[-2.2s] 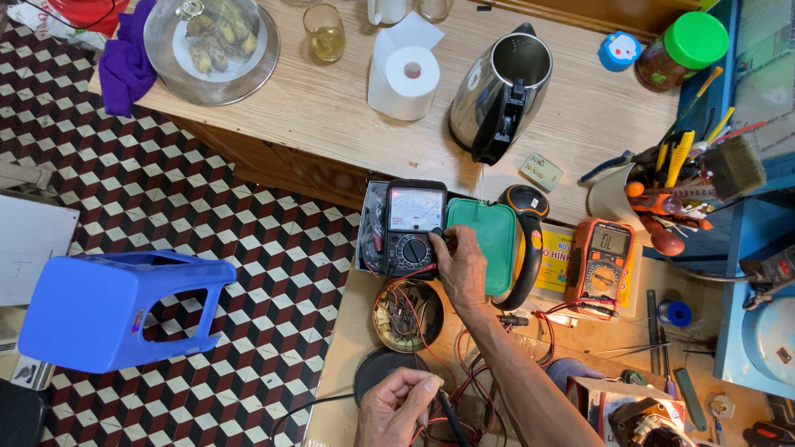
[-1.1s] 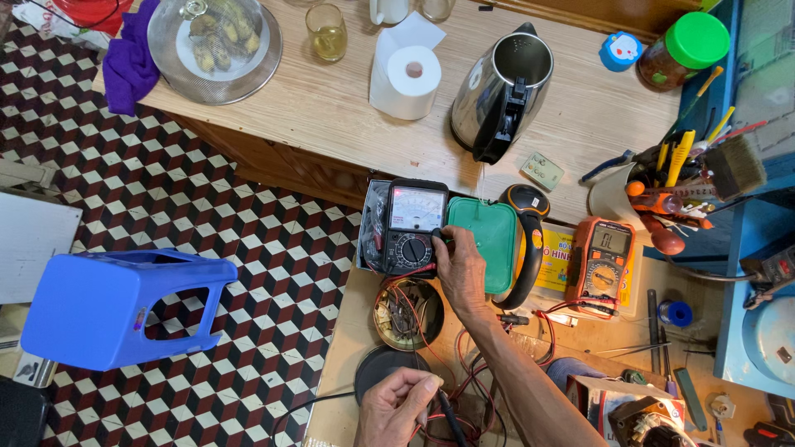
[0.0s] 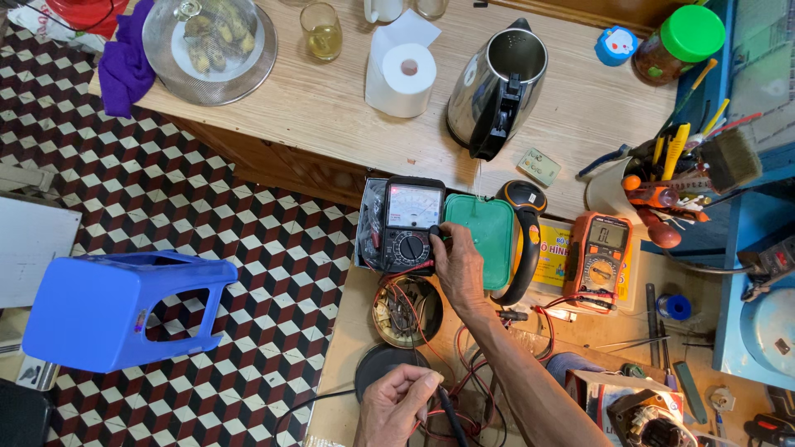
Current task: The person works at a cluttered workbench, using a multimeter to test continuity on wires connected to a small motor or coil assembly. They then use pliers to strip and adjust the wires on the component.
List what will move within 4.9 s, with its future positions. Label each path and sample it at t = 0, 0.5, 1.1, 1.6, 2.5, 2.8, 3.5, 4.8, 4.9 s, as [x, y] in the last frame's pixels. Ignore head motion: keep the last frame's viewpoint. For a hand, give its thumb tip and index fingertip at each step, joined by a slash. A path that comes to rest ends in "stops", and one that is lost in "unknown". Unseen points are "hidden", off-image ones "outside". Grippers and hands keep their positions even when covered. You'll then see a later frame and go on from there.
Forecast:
black multimeter probe: [450, 413] [450, 411] outside outside [549, 438] outside outside outside outside
red multimeter probe: [414, 425] [416, 414] outside outside outside outside outside outside outside
left hand: [431, 377]/[437, 381] [430, 372]/[435, 375] [483, 428]/[487, 413] outside outside outside outside outside outside
right hand: [433, 238]/[444, 227] [452, 263]/[460, 254] outside [568, 444]/[561, 441] outside/[549, 436] outside outside outside/[605, 441] outside/[605, 440]

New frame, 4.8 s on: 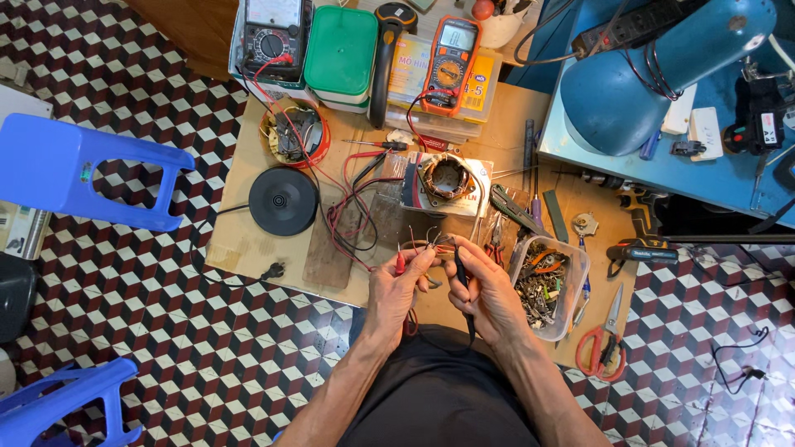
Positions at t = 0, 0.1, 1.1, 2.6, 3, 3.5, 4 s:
motor coil lead wires: [437, 250] [437, 250] [433, 251] [433, 251] [432, 251] [430, 250] [419, 262]
left hand: [427, 254]/[434, 258] [428, 255]/[434, 257] [403, 250]/[411, 233] [424, 240]/[425, 229] [415, 237]/[415, 229] [408, 240]/[411, 232] [384, 254]/[387, 245]
right hand: [468, 253]/[450, 237] [468, 252]/[451, 237] [471, 254]/[449, 244] [459, 262]/[442, 251] [459, 260]/[442, 249] [462, 261]/[443, 251] [451, 261]/[433, 255]

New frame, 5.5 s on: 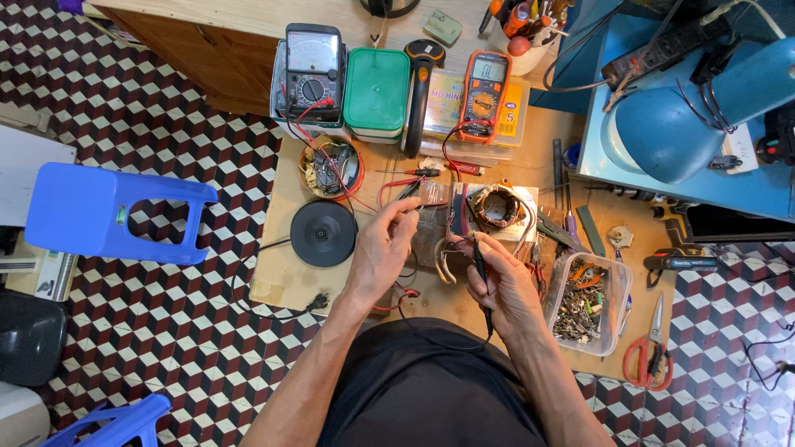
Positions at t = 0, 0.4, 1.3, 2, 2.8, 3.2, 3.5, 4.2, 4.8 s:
left hand: [414, 218]/[417, 206] [432, 237]/[436, 232] [453, 259]/[455, 241] [442, 248]/[451, 237] [433, 244]/[439, 237] [432, 241]/[435, 233] [436, 245]/[438, 232] [446, 260]/[455, 260] [448, 259]/[464, 263]

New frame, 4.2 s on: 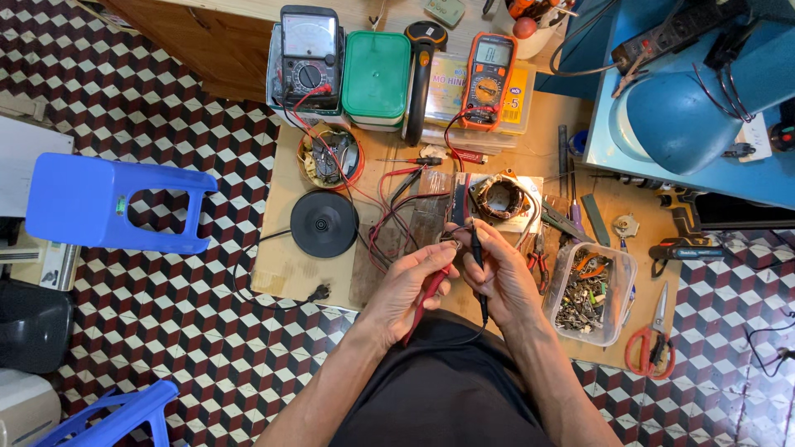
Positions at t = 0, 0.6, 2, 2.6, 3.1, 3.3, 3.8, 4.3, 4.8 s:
black multimeter probe: [477, 252] [474, 251] [474, 256] [467, 261] [464, 260] [463, 260] [463, 262] [466, 271] [468, 270]
motor coil lead wires: [453, 242] [451, 242] [452, 243] [442, 244] [441, 243] [440, 243] [441, 246] [441, 255] [441, 254]
left hand: [444, 252]/[454, 252] [446, 251]/[462, 254] [449, 263]/[462, 262] [424, 216]/[430, 217] [432, 220]/[439, 218] [432, 219]/[439, 219] [431, 219]/[438, 218] [427, 225]/[434, 225] [427, 224]/[434, 226]
right hand: [484, 233]/[464, 219] [480, 233]/[456, 222] [482, 238]/[462, 225] [473, 238]/[450, 229] [470, 238]/[447, 231] [469, 237]/[446, 231] [470, 240]/[448, 232] stops

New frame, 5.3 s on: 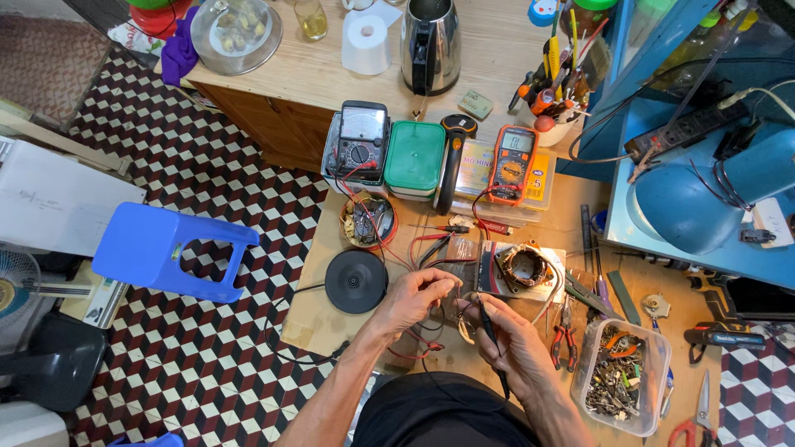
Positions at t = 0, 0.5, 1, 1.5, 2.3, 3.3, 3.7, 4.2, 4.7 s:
black multimeter probe: [488, 328] [488, 327] [488, 328] [487, 328] [487, 330] [471, 334] [470, 326] [471, 337] [457, 293]
motor coil lead wires: [463, 310] [463, 310] [463, 310] [463, 311] [461, 313] [436, 312] [432, 305] [433, 308] [430, 272]
left hand: [450, 283]/[458, 286] [451, 281]/[458, 285] [451, 283]/[458, 285] [451, 283]/[458, 286] [449, 285]/[458, 288] [414, 260]/[424, 270] [407, 252]/[418, 263] [402, 252]/[413, 263] [418, 236]/[432, 244]
right hand: [493, 306]/[472, 294] [493, 304]/[471, 293] [492, 304]/[471, 294] [493, 303]/[472, 293] [493, 309]/[470, 298] [476, 312]/[466, 302] [475, 300]/[461, 296] [480, 324]/[471, 317] [466, 276]/[456, 266]

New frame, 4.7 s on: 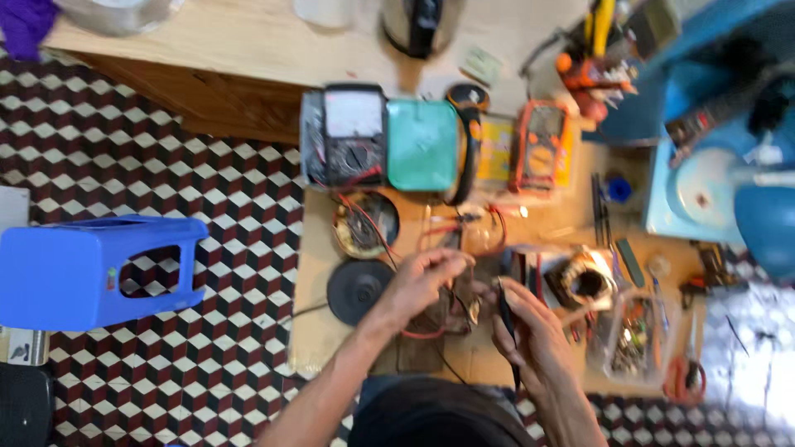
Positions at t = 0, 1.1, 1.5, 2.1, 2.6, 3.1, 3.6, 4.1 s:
black multimeter probe: [507, 317] [566, 342] [564, 340] [564, 343] [559, 342] [557, 344] [565, 355] [566, 389]
motor coil lead wires: [476, 298] [533, 335] [536, 332] [544, 331] [555, 331] [550, 330] [537, 334] [539, 339]
left hand: [460, 264]/[471, 265] [523, 303]/[526, 297] [535, 310]/[536, 303] [543, 316]/[534, 296] [565, 327]/[561, 311] [554, 322]/[553, 310] [535, 311]/[532, 303] [534, 310]/[532, 305]
right hand: [516, 300]/[498, 284] [579, 330]/[558, 308] [577, 327]/[562, 312] [579, 329]/[559, 309] [575, 330]/[550, 309] [572, 329]/[546, 309] [576, 337]/[558, 315] [569, 370]/[551, 345]

